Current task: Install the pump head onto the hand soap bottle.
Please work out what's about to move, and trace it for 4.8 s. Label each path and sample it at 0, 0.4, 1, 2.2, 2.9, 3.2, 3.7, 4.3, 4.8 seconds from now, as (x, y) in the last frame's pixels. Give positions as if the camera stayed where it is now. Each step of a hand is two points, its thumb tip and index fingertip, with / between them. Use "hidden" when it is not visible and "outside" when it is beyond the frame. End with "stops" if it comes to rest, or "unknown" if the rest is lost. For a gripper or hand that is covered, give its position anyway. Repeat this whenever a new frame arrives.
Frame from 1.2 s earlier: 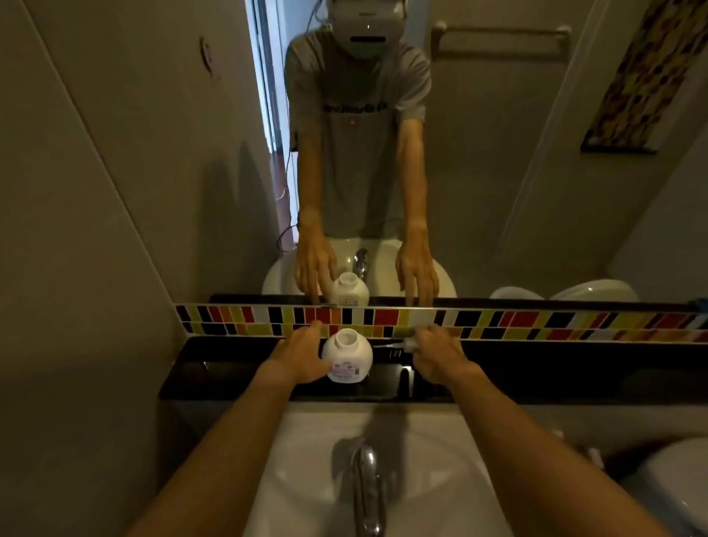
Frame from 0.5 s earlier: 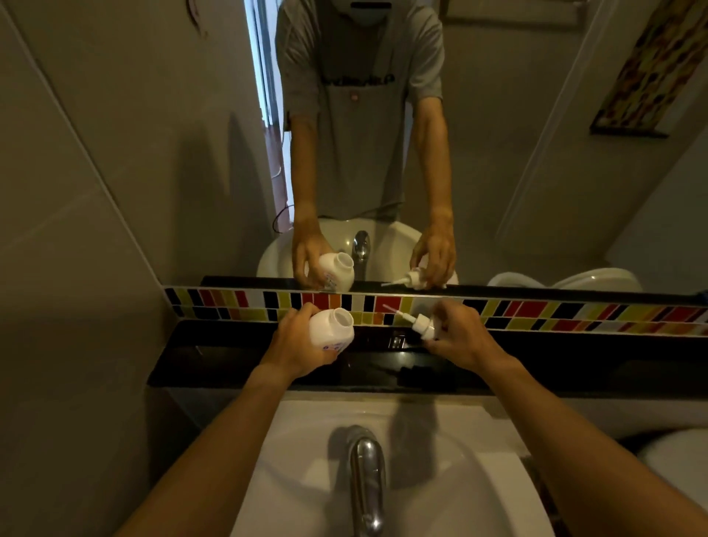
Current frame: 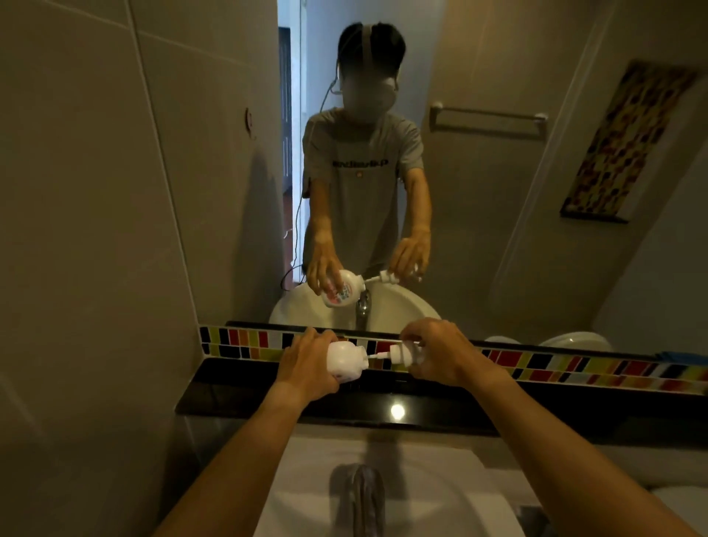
white hand soap bottle: (344, 361) (358, 501) outside (349, 464) (356, 443) (358, 432) (355, 436) (357, 427) (358, 433)
white pump head: (405, 354) (382, 488) (366, 498) (359, 399) (371, 372) (372, 367) (368, 370) (363, 363) (373, 375)
left hand: (343, 385)/(335, 341) (364, 533)/(356, 482) outside/(348, 533) (375, 469)/(345, 437) (358, 431)/(359, 422) (376, 432)/(358, 413) (370, 436)/(354, 412) (373, 425)/(357, 407) (381, 439)/(355, 411)
right hand: (410, 370)/(402, 343) (375, 512)/(372, 478) (396, 511)/(382, 507) (344, 417)/(346, 422) (348, 391)/(355, 396) (363, 383)/(360, 386) (345, 387)/(361, 374) (350, 382)/(356, 373) (358, 392)/(357, 397)

